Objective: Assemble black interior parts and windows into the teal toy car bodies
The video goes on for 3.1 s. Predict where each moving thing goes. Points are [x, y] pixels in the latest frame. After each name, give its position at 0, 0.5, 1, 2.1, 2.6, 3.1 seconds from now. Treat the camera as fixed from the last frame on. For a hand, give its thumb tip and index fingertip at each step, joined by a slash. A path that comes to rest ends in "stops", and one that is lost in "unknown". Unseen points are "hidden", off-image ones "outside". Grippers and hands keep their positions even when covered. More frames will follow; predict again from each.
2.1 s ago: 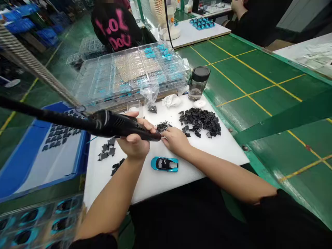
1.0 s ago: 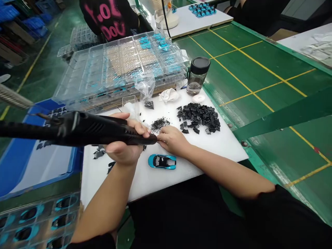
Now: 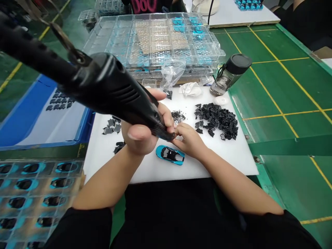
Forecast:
black electric screwdriver: [124, 97] [126, 86] [204, 7] hidden hidden hidden
teal toy car body: [170, 155] [170, 155] [169, 153] outside [73, 236] [82, 239]
left hand: [132, 132]/[167, 96] [139, 120]/[166, 89] [172, 96]/[156, 45] outside [68, 232]/[67, 227] [80, 220]/[75, 220]
right hand: [169, 138]/[175, 139] [171, 144]/[175, 130] [165, 159]/[169, 147] unknown

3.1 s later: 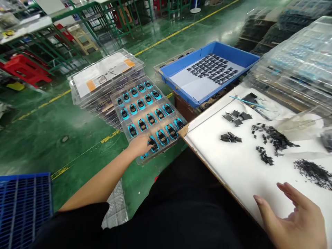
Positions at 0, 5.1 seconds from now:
left hand: [151, 145]/[148, 141] [192, 103]/[192, 101]

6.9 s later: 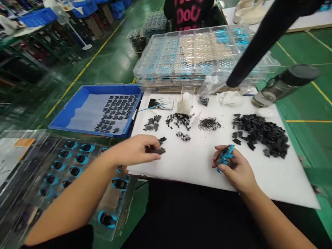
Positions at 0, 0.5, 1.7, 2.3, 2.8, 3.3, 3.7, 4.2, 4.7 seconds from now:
dark gray interior panel: hidden hidden [183, 158] [183, 158] [183, 158] [183, 158] [183, 158] [183, 158] [183, 169]
bunch of dark gray panels: [155, 149] [186, 154] [179, 152] stops
dark gray interior panel: hidden hidden [149, 139] [147, 132] stops
left hand: [159, 156]/[154, 154] [186, 159]/[186, 149] [150, 142]/[153, 139] [145, 138]/[151, 134] [144, 140]/[142, 135] [143, 143]/[140, 135] [173, 158]/[175, 150] [181, 163]/[183, 152] [178, 171]/[181, 172]
right hand: [217, 163]/[217, 149] [216, 164]/[218, 152] [225, 156]/[225, 152] [229, 156]/[225, 152] unknown

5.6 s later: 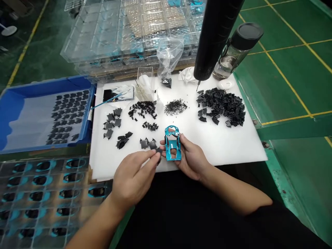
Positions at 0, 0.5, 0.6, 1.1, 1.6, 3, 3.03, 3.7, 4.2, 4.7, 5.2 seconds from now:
teal toy car body: [173, 143] [172, 144] [172, 144] [171, 144] [170, 146] [169, 146] [170, 146] [170, 145] [169, 150] [166, 155] [166, 156]
dark gray interior panel: [159, 151] [171, 144] [171, 144] [171, 145] [169, 146] [169, 146] [170, 145] [168, 146] [169, 150] [167, 154] [166, 156]
left hand: [152, 163]/[160, 154] [171, 154]/[174, 148] [171, 153]/[174, 147] [170, 154]/[174, 148] [171, 156]/[174, 150] [169, 165]/[173, 150] [169, 167]/[173, 151] [175, 168]/[174, 156] [161, 160]/[154, 133] [161, 159]/[159, 138] [160, 158]/[160, 140]
right hand: [179, 133]/[168, 132] [177, 134]/[166, 134] [177, 134]/[166, 133] [176, 135]/[166, 132] [175, 136]/[165, 133] [176, 136]/[165, 134] [177, 136]/[166, 134] [176, 138]/[164, 133] [170, 150]/[161, 139] [169, 160]/[159, 148] [167, 160]/[160, 151]

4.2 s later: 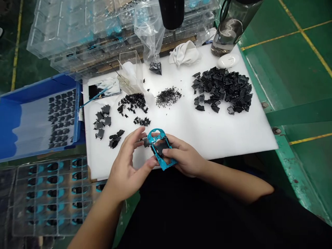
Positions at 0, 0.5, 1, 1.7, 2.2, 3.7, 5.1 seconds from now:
teal toy car body: [161, 148] [160, 152] [159, 154] [159, 155] [159, 153] [169, 137] [167, 150]
dark gray interior panel: [161, 147] [161, 152] [160, 154] [160, 154] [160, 152] [169, 134] [166, 150]
small black plastic part: hidden hidden hidden hidden hidden [137, 131] [155, 135]
left hand: [153, 159]/[141, 130] [153, 158]/[151, 135] [152, 157]/[151, 137] [152, 159]/[149, 139] [152, 157]/[145, 141] [136, 135]/[137, 130] [152, 135]/[159, 132]
right hand: [161, 148]/[152, 136] [162, 158]/[150, 145] [160, 158]/[152, 150] [158, 159]/[153, 149] [161, 151]/[159, 151] [163, 137]/[166, 133] [161, 136]/[157, 136]

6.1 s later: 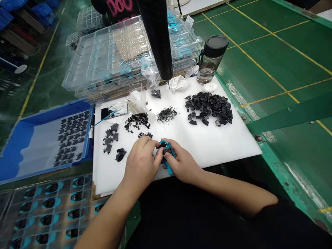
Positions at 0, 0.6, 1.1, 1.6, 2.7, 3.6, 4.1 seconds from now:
teal toy car body: [168, 156] [171, 160] [172, 152] [169, 151] stops
dark gray interior panel: hidden [171, 161] [172, 152] [169, 152] [168, 151] [169, 150] [170, 150]
white glue bottle: [152, 118] [152, 118] [151, 115] [123, 128] [143, 139] [138, 143] [101, 147]
left hand: [160, 146]/[159, 146] [162, 150]/[160, 149] [153, 117]/[148, 112] [132, 129]/[127, 126] [150, 142]/[146, 136] [145, 146]/[141, 139] [110, 146]/[111, 143]
right hand: [166, 153]/[160, 141] [163, 146]/[160, 148] [165, 137]/[162, 138] [162, 140]/[161, 140] [163, 140]/[160, 140] [164, 138]/[162, 137] [164, 137]/[162, 138]

